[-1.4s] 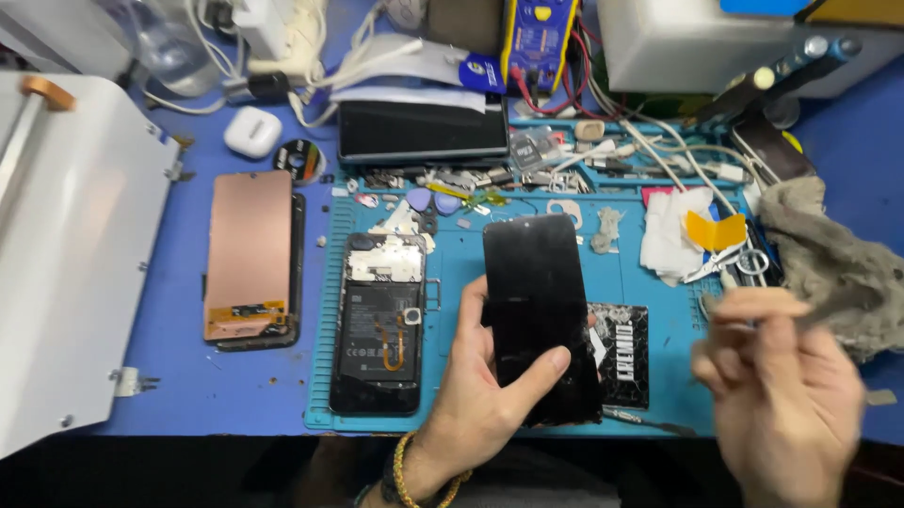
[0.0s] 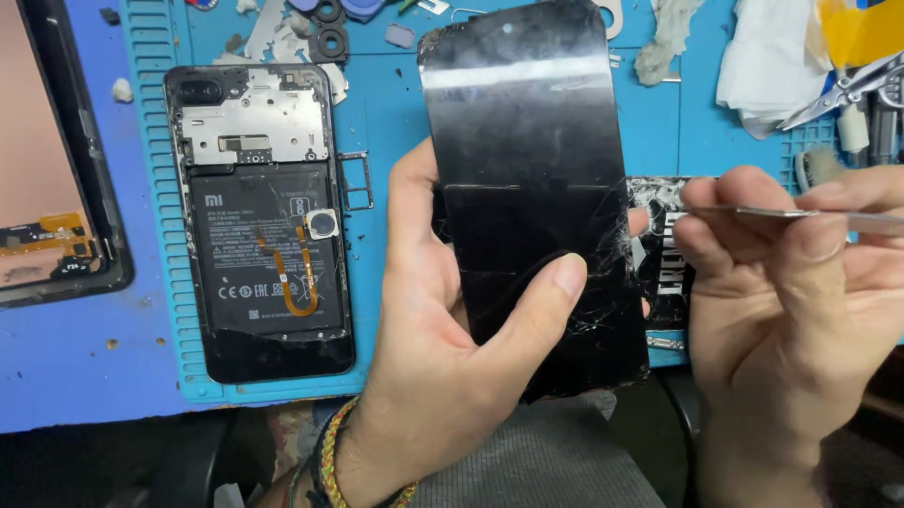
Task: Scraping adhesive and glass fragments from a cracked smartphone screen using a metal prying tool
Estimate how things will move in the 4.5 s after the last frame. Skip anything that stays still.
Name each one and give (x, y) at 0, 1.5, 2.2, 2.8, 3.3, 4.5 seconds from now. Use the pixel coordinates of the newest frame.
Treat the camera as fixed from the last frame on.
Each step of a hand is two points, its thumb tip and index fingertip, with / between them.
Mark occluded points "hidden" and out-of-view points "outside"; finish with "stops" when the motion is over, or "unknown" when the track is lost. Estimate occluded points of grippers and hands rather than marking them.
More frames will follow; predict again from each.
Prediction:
cracked black smartphone screen: (537, 200) (532, 190) (525, 188) stops
metal scalpel prying tool: (833, 217) (787, 245) (778, 253) (778, 253) (774, 248) (781, 248)
left hand: (572, 259)/(497, 130) (568, 248)/(485, 122) (561, 250)/(479, 122) (563, 256)/(484, 126) (566, 244)/(496, 117) (569, 258)/(486, 118)
right hand: (809, 219)/(816, 201) (728, 218)/(776, 222) (722, 235)/(770, 224) (722, 236)/(766, 223) (718, 228)/(767, 218) (716, 223)/(759, 226)

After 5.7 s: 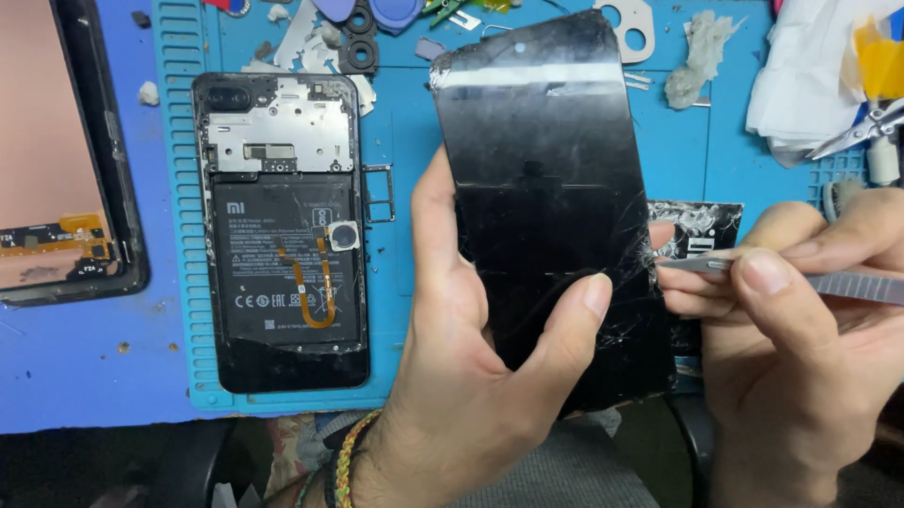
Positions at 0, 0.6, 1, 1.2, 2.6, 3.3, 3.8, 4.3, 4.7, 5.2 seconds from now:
cracked black smartphone screen: (555, 214) (556, 212) (558, 217) (558, 218) (560, 232) (563, 251) (544, 216) (569, 226) stops
metal scalpel prying tool: (816, 281) (815, 277) (814, 275) (813, 272) (811, 280) outside (715, 265) (680, 271) (689, 273) (695, 277)
left hand: (603, 282)/(499, 119) (607, 286)/(501, 122) (601, 283)/(504, 125) (602, 279)/(507, 120) (600, 278)/(521, 119) (614, 286)/(498, 109) (618, 269)/(486, 104) (647, 295)/(519, 107) (647, 295)/(522, 108) (639, 297)/(527, 111)
right hand: (756, 256)/(804, 253) (747, 250)/(803, 255) (745, 245)/(800, 249) (742, 245)/(799, 250) (745, 262)/(791, 262) outside/(824, 268) (618, 273)/(629, 246) (601, 253)/(626, 278) (622, 254)/(631, 284) (636, 259)/(644, 292)

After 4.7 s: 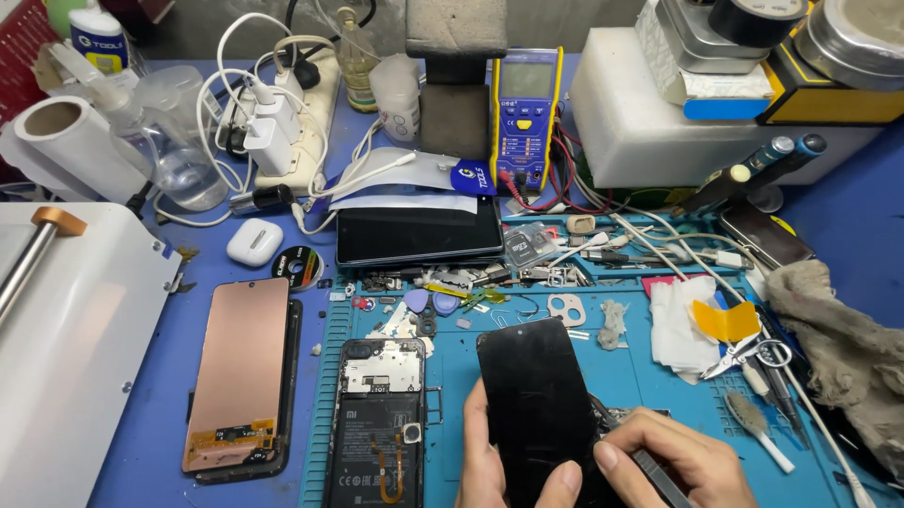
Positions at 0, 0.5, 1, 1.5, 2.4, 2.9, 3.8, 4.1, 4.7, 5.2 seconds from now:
metal scalpel prying tool: (643, 459) (647, 462) (654, 470) (715, 474) (759, 466) (781, 463) (743, 457) (667, 444) (657, 449) (656, 452)
right hand: (595, 445)/(608, 470) (604, 449)/(619, 477) (610, 455)/(624, 482) (671, 455)/(683, 486) (710, 468)/(729, 500) (709, 487)/outside (706, 480)/(694, 481) (618, 440)/(606, 437) (595, 431)/(607, 450) (596, 434)/(609, 458)

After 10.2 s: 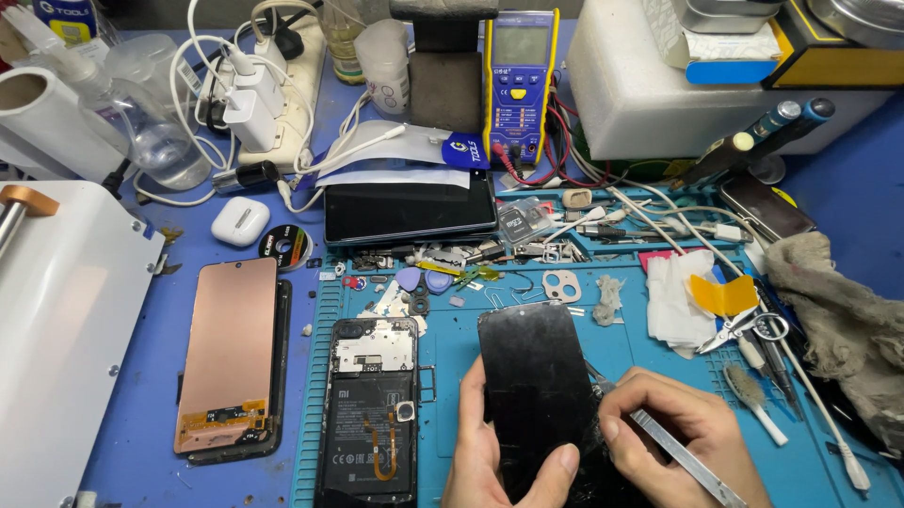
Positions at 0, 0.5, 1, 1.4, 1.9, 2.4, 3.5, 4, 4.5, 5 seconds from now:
metal scalpel prying tool: (657, 432) (657, 433) (658, 431) (658, 432) (659, 433) (671, 412) (716, 402) (720, 407) (721, 427) (720, 433)
left hand: (574, 442)/(512, 339) (576, 444)/(514, 338) (575, 443)/(512, 340) (574, 445)/(512, 340) (575, 443)/(513, 338) (571, 440)/(506, 340) (560, 430)/(496, 344) (560, 429)/(502, 343) (557, 426)/(502, 339) (551, 424)/(501, 339)
right hand: (601, 418)/(611, 438) (603, 419)/(612, 439) (595, 410)/(604, 431) (604, 418)/(611, 437) (608, 419)/(614, 437) (627, 392)/(617, 379) (734, 402)/(717, 392) (693, 405)/(703, 396) (696, 417)/(707, 407) (694, 423)/(707, 424)

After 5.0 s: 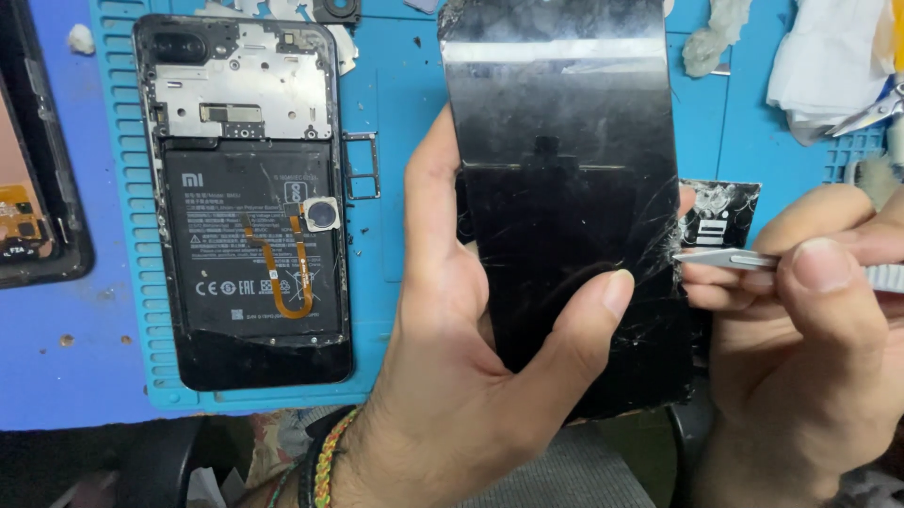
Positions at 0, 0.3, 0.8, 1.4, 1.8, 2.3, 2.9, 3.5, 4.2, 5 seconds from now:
cracked black smartphone screen: (572, 195) (565, 193) (564, 190) (557, 188) (556, 189) (559, 192) (552, 190) stops
left hand: (616, 275)/(505, 78) (616, 272)/(499, 75) (624, 276)/(502, 80) (616, 273)/(495, 80) (616, 266)/(489, 69) (616, 274)/(499, 80) (621, 284)/(487, 87) (622, 276)/(488, 78) (617, 275)/(482, 68) (628, 282)/(497, 76)
right hand: (814, 256)/(826, 257) (806, 254)/(824, 255) (806, 244)/(816, 249) (810, 238)/(846, 237) (808, 234)/(848, 231) (812, 243)/(827, 265) (804, 246)/(831, 253) (804, 238)/(839, 231) (811, 245)/(835, 253) (797, 246)/(838, 248)

